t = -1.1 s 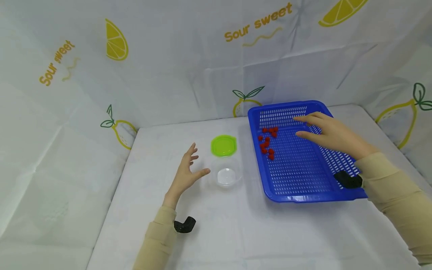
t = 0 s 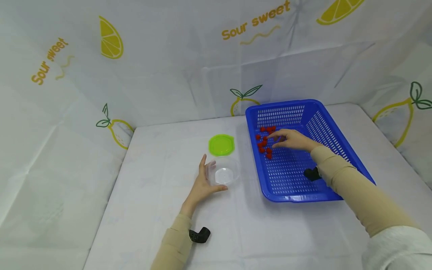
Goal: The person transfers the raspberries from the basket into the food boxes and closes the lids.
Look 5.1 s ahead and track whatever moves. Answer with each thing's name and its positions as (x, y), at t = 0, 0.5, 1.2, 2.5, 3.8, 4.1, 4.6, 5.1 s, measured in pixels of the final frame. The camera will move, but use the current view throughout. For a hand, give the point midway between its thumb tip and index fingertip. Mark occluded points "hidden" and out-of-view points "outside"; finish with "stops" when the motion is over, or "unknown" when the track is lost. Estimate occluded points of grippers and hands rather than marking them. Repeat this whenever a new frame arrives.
red raspberry: (269, 151) (269, 151) (270, 150) (274, 141) (219, 138) (215, 146) (214, 154) (216, 163)
right hand: (277, 143) (277, 150) (275, 152) (280, 141) (226, 139) (222, 146) (220, 155) (221, 163)

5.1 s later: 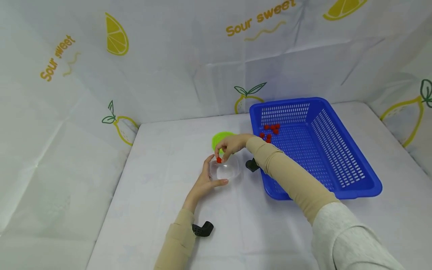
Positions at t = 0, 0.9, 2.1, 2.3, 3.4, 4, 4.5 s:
red raspberry: (219, 160) (219, 175) stops
right hand: (224, 161) (226, 165) (230, 155) (234, 149) (271, 139) (276, 147) (278, 154)

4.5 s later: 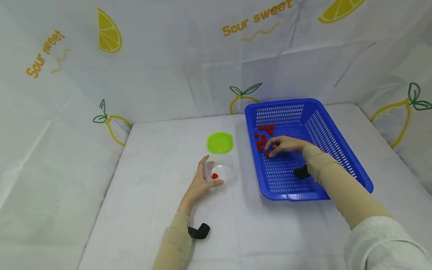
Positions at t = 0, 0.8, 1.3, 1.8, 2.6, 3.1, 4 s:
red raspberry: (267, 154) (269, 155) (268, 152) (268, 146) (256, 135) (224, 139) (214, 156)
right hand: (273, 154) (274, 157) (273, 154) (274, 148) (261, 137) (229, 142) (220, 158)

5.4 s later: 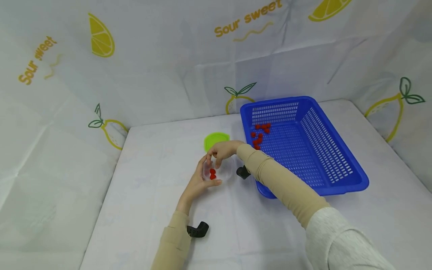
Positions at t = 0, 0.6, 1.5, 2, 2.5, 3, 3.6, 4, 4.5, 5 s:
right hand: (218, 167) (217, 167) (223, 148) (241, 133) (257, 132) (262, 138) (263, 147) stops

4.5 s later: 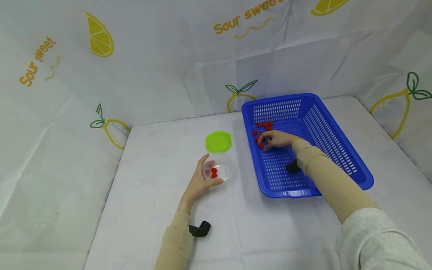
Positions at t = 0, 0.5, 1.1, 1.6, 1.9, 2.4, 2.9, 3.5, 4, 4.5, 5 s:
red raspberry: (261, 146) (261, 147) (261, 148) (262, 145) (262, 142) (260, 132) (240, 134) (216, 140) (212, 152) (213, 159) (216, 162)
right hand: (267, 147) (266, 148) (267, 149) (268, 146) (268, 142) (266, 132) (245, 135) (221, 141) (217, 154) (219, 161) (221, 163)

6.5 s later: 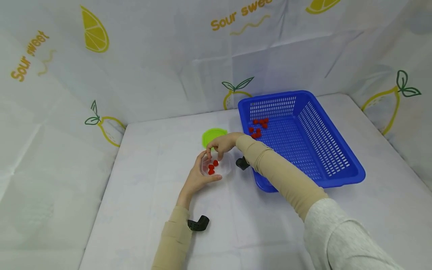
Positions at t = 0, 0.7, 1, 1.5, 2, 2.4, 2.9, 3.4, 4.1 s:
right hand: (218, 160) (220, 146) (227, 134) (251, 121) (260, 126) (260, 132) (259, 136) stops

